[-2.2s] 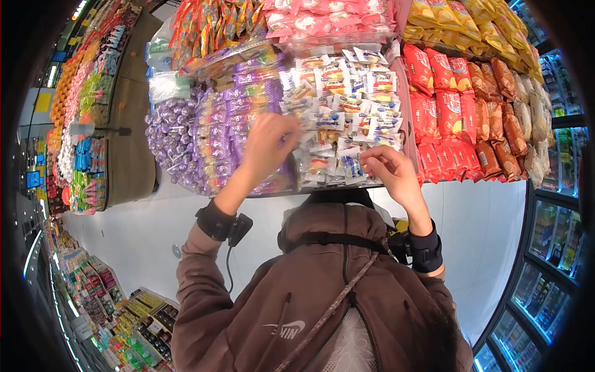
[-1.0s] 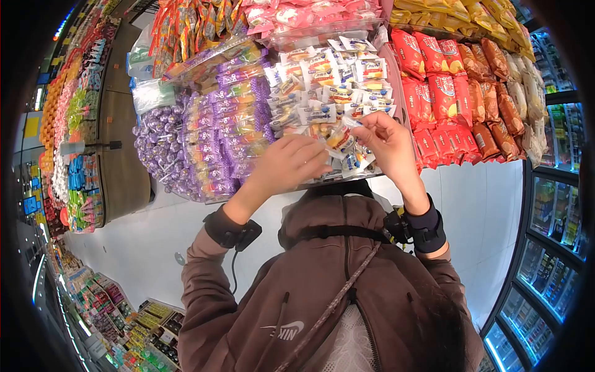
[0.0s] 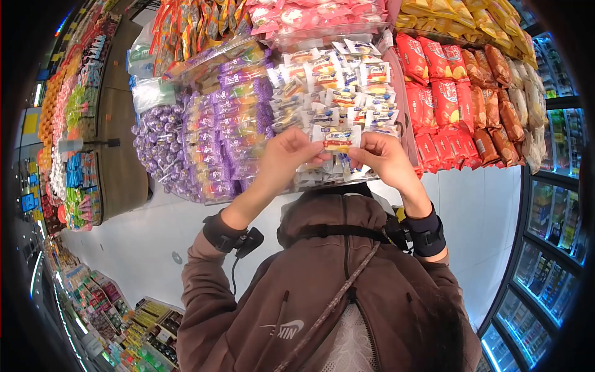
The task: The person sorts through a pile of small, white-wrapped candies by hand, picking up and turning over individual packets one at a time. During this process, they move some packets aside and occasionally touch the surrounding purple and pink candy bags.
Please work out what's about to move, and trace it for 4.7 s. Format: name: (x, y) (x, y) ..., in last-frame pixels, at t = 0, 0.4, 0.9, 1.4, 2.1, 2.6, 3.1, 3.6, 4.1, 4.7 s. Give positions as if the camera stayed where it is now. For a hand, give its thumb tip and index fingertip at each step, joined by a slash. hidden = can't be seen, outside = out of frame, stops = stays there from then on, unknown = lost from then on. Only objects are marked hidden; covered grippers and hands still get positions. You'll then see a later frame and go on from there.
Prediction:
white candy packet with red and yellow print: hidden hidden hidden hidden hidden (293, 122) (335, 148) (302, 126) (299, 126) hidden
left hand: (317, 144)/(310, 147) (319, 154)/(313, 149) (279, 129)/(278, 121) (281, 124)/(280, 119) (291, 143)/(296, 130) (288, 129)/(285, 122) (322, 146)/(323, 139) (291, 139)/(292, 126) (284, 135)/(289, 127) (340, 150)/(340, 139)
right hand: (350, 151)/(358, 160) (351, 159)/(360, 163) (365, 156)/(364, 159) (364, 159)/(363, 161) (362, 160)/(359, 162) (364, 158)/(362, 160) (346, 160)/(350, 161) (372, 157)/(366, 155) (372, 161)/(368, 158) (413, 156)/(408, 150)

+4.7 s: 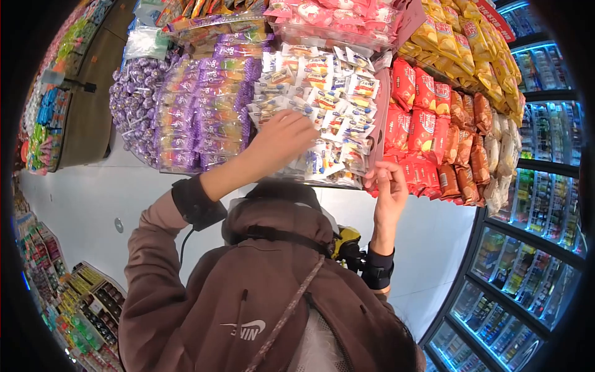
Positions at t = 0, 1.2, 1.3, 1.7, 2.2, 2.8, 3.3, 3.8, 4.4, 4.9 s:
white candy packet with blue print: hidden (350, 136) (353, 137) (342, 137) (324, 142) (330, 142) (322, 170) (316, 163) stops
left hand: (311, 147)/(315, 136) (343, 135)/(343, 130) (344, 139)/(344, 130) (314, 128)/(314, 125) (289, 130)/(284, 132) (301, 141)/(293, 141) (312, 171)/(308, 171) (287, 153)/(288, 144) (322, 147)/(325, 137) (317, 145)/(323, 135)
right hand: (381, 170)/(377, 163) (365, 161)/(362, 153) (351, 161)/(351, 152) (346, 142)/(350, 140) (330, 134)/(329, 133) (342, 141)/(342, 137) (334, 173)/(334, 164) (365, 127)/(364, 120) (360, 142)/(358, 133) (358, 142)/(352, 134)

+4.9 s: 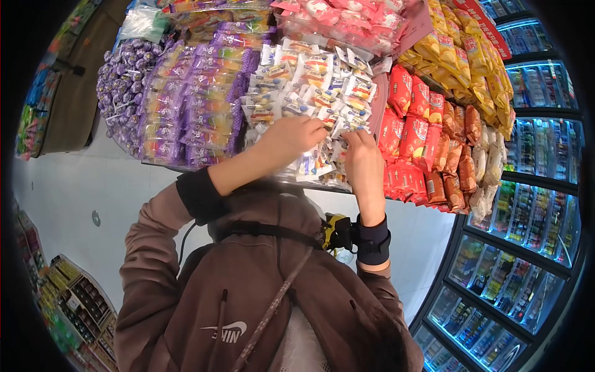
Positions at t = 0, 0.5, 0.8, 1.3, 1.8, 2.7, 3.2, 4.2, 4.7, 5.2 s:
white candy packet with orange stripe: hidden (319, 137) (320, 152) (326, 148) (319, 166) hidden hidden hidden hidden hidden
white candy packet with red and orange print: hidden hidden hidden hidden hidden hidden hidden (307, 159) (280, 158) (273, 158)
left hand: (311, 144)/(319, 134) (287, 143)/(293, 132) (279, 164)/(296, 158) (289, 158)/(302, 149) (302, 172)/(308, 156) (312, 97)/(315, 83) (298, 125)/(301, 113) (275, 167)/(284, 154) (251, 155)/(260, 145) (263, 163)/(268, 145)
right hand: (353, 143)/(348, 136) (342, 141)/(340, 136) (334, 145)/(327, 145) (336, 146)/(338, 149) (328, 168)/(333, 164) (346, 162)/(345, 156) unknown

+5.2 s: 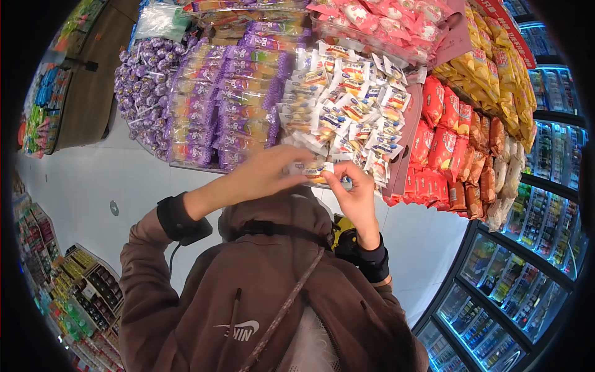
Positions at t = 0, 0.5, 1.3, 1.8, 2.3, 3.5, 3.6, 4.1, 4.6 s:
white candy packet with blue print: hidden hidden hidden hidden hidden (351, 161) (353, 160) (360, 148) (387, 51)
left hand: (305, 178)/(310, 160) (311, 134)/(312, 121) (303, 86)/(306, 75) (340, 177)/(350, 155) (338, 179)/(353, 154) (334, 155)/(327, 155) (334, 155)/(329, 154) (349, 150)/(352, 138) (384, 52)/(383, 41)
right hand: (326, 174)/(331, 173) (362, 163)/(361, 158) (369, 169)/(368, 163) (381, 172)/(378, 166) (378, 173)/(377, 168) (358, 168)/(357, 172) (359, 168)/(357, 172) (367, 174)/(366, 172) (378, 174)/(375, 170)

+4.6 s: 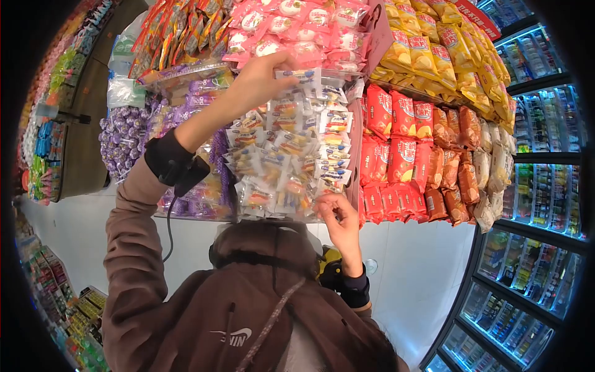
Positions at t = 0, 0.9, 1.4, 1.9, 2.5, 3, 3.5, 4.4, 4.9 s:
white candy packet with red and yellow print: hidden hidden hidden hidden hidden hidden (304, 173) (257, 178) (260, 177)
left hand: (296, 82)/(295, 70) (310, 131)/(317, 116) (328, 127)/(329, 122) (335, 129)/(335, 121) (216, 164)/(215, 154) (216, 174)/(217, 164) (223, 187)/(227, 176) (224, 182)/(224, 176) (228, 190)/(223, 189)
right hand: (321, 204)/(319, 201) (315, 204)/(312, 199) (321, 207)/(319, 204) (321, 214)/(319, 210) (303, 204)/(304, 196) (289, 194)/(288, 186) (291, 187)/(291, 185) (244, 189)/(246, 183) (257, 169)/(259, 170)

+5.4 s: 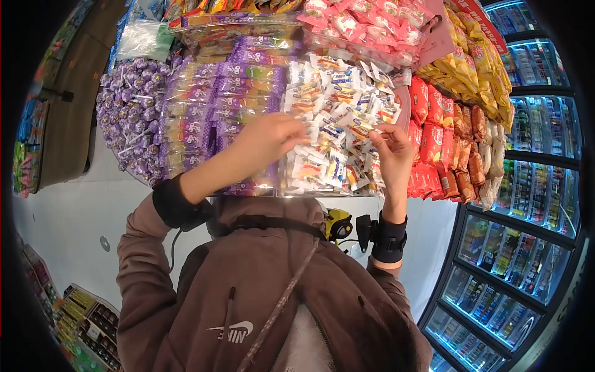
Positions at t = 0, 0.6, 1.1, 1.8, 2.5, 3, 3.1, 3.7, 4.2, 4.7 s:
white candy packet with blue and yellow print: hidden hidden hidden hidden (342, 177) (366, 165) (378, 169) (404, 170) (396, 168) (390, 168)
left hand: (298, 142)/(300, 135) (310, 156)/(316, 148) (314, 149)/(320, 142) (314, 138)/(318, 131) (305, 142)/(311, 133) (322, 143)/(321, 135) (345, 153)/(340, 148) (395, 161)/(390, 160) (387, 166)/(379, 168) (383, 167)/(378, 164)
right hand: (370, 134)/(374, 129) (358, 138)/(361, 135) (353, 138)/(356, 137) (358, 143)/(363, 136) (343, 182)/(349, 172) (368, 170)/(373, 169) (376, 173)/(385, 167) (416, 170)/(421, 162) (405, 167)/(406, 164) (398, 168)/(399, 166)

